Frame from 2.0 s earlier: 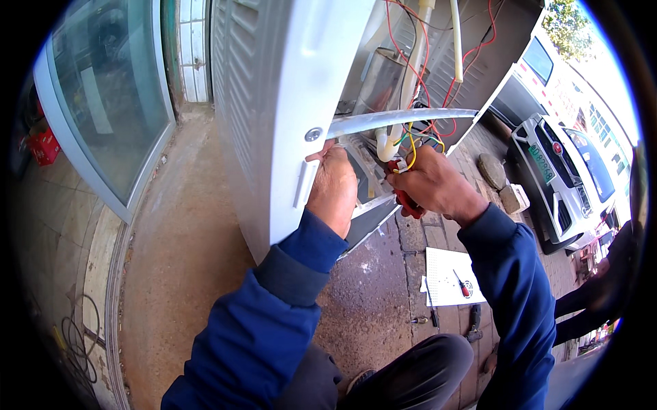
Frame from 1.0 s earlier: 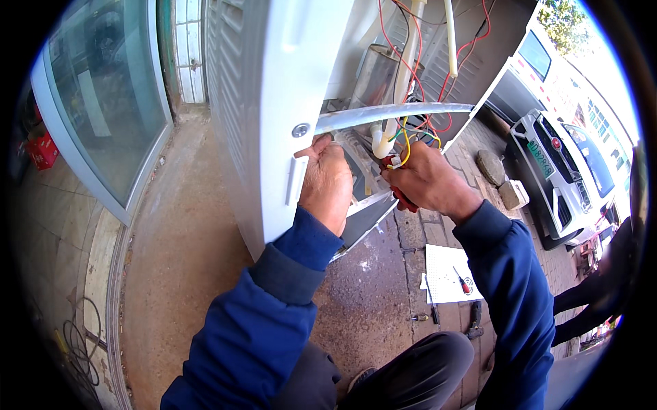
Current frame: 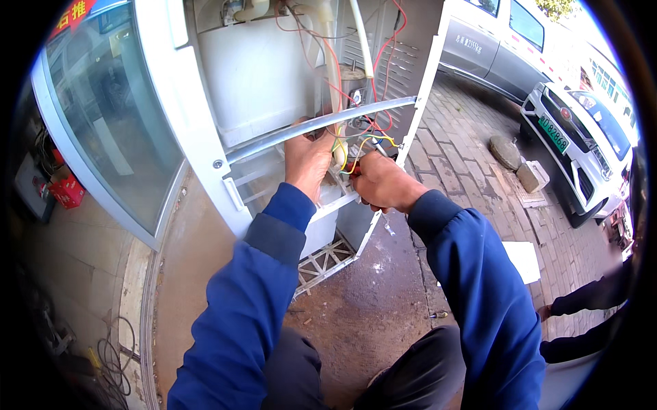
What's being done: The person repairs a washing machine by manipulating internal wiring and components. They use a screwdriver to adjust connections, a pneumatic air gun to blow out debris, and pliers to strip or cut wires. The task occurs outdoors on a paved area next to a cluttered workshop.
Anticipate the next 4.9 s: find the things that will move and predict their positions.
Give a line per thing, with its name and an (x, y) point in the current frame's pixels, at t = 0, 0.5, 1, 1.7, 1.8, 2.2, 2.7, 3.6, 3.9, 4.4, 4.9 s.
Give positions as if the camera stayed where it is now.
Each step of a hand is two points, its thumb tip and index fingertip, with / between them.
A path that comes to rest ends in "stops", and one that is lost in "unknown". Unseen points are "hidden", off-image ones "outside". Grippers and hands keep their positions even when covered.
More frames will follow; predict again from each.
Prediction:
red-handled needle-nose pliers: (358, 176) (349, 172) (346, 170) (354, 173) (358, 172) (363, 173) (425, 306) (413, 328) (436, 267) (395, 188) (373, 184)
cylindrical stainless steel tank: (343, 100) (333, 100) (334, 106) (341, 102) (345, 102) (349, 99) (333, 105) (320, 99) (326, 98) (327, 97) (313, 95)
left hand: (342, 119)/(334, 116) (348, 135)/(329, 120) (345, 135)/(328, 119) (312, 124)/(316, 121) (314, 125)/(320, 122) (315, 129)/(322, 123) (313, 121)/(317, 126) (316, 133)/(312, 123) (318, 126)/(312, 121) (320, 122)/(316, 122) (305, 134)/(305, 120)
right hand: (359, 181)/(361, 187) (355, 189)/(355, 183) (357, 189)/(355, 181) (360, 183)/(365, 187) (360, 181)/(370, 186) (366, 178)/(376, 183) (426, 313)/(427, 317) (412, 333)/(416, 332) (437, 274)/(441, 273) (406, 195)/(398, 184) (387, 197)/(383, 190)

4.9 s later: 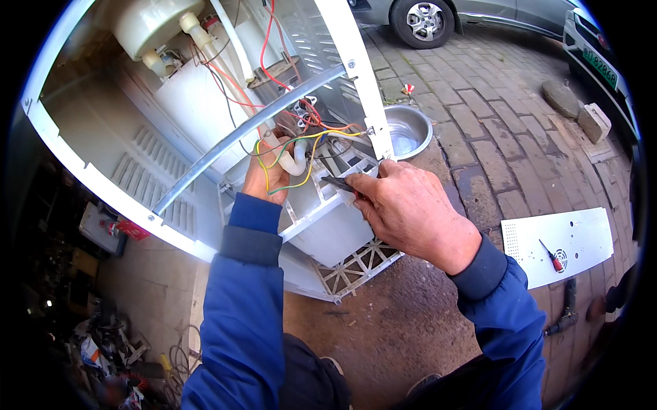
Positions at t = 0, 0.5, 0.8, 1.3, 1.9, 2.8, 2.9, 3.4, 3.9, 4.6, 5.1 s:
red-handled needle-nose pliers: (349, 187) (349, 186) (350, 186) (353, 170) (340, 167) (332, 172) (333, 171) (338, 172) (345, 172) (373, 166) (360, 159)
cylindrical stainless steel tank: (284, 98) (283, 98) (285, 98) (285, 96) (291, 100) (300, 97) stops
left hand: (287, 141)/(288, 126) (288, 143)/(287, 130) (289, 142)/(288, 130) (282, 132)/(289, 128) (276, 108)/(293, 105) (289, 101)/(303, 98) (295, 103)/(308, 103) (296, 103)/(305, 101) (293, 100)/(307, 102) (289, 102)/(304, 100) (291, 105)/(306, 108)
right hand: (369, 200)/(367, 190) (366, 197)/(363, 184) (366, 197)/(363, 184) (363, 190)/(361, 180) (348, 183)/(349, 176) (344, 183)/(344, 179) (345, 183)/(347, 178) (347, 186)/(345, 174) (351, 192)/(352, 182) (375, 188)/(379, 176) (365, 184)/(369, 171)

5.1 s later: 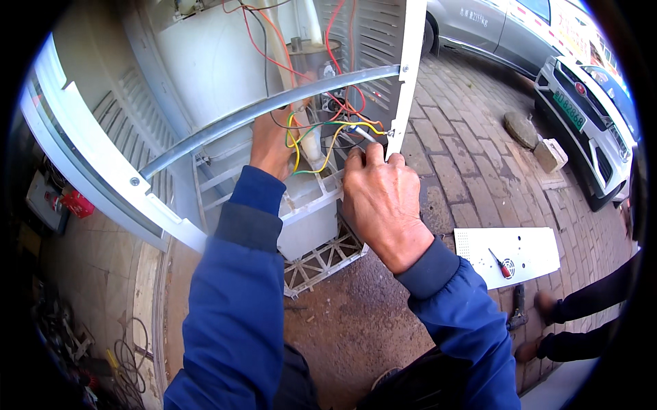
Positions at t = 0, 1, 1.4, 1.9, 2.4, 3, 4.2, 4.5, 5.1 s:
red-handled needle-nose pliers: (362, 152) (358, 147) (358, 147) (358, 154) (351, 166) (361, 169) (387, 230) (383, 229) (385, 241)
cylindrical stainless steel tank: (314, 80) (307, 81) (310, 79) (307, 80) (312, 79) (320, 81) (280, 95) (277, 99) (241, 110)
left hand: (304, 85)/(309, 92) (292, 87)/(299, 95) (304, 82)/(312, 90) (290, 93)/(300, 96) (318, 78)/(324, 85) (326, 83)/(328, 88) (282, 84)/(279, 96) (278, 88)/(283, 101) (236, 88)/(254, 88)
right hand: (364, 176)/(369, 165) (362, 171)/(368, 163) (364, 171)/(365, 162) (359, 177)/(362, 165) (353, 189)/(354, 174) (365, 197)/(364, 187) (392, 247)/(393, 232) (388, 245)/(388, 233) (388, 249)/(392, 247)

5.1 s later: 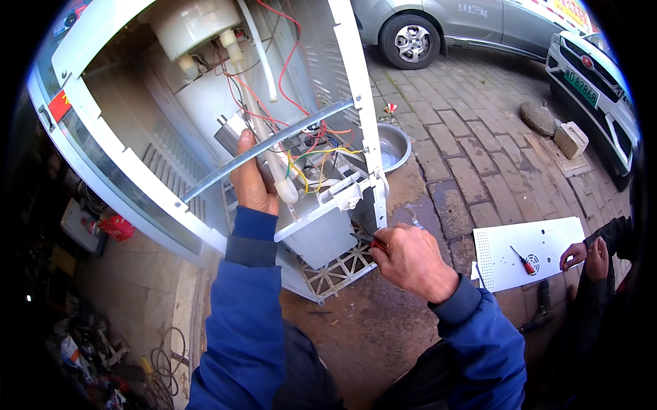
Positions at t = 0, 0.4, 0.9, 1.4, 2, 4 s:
red-handled needle-nose pliers: (377, 243) (374, 243) (367, 242) (367, 239) (369, 240) (408, 244)
cylindrical stainless steel tank: (249, 149) (246, 169) (248, 182) (249, 186) (250, 174) (303, 254)
left hand: (242, 134)/(258, 130) (234, 151)/(249, 149) (248, 186)/(249, 176) (252, 184)/(252, 176) (235, 165)/(255, 163) (292, 274)/(304, 237)
right hand: (379, 249)/(385, 248) (378, 250)/(384, 248) (370, 249)/(375, 247) (369, 243)/(371, 240) (374, 245)/(375, 243) (410, 258)/(415, 252)

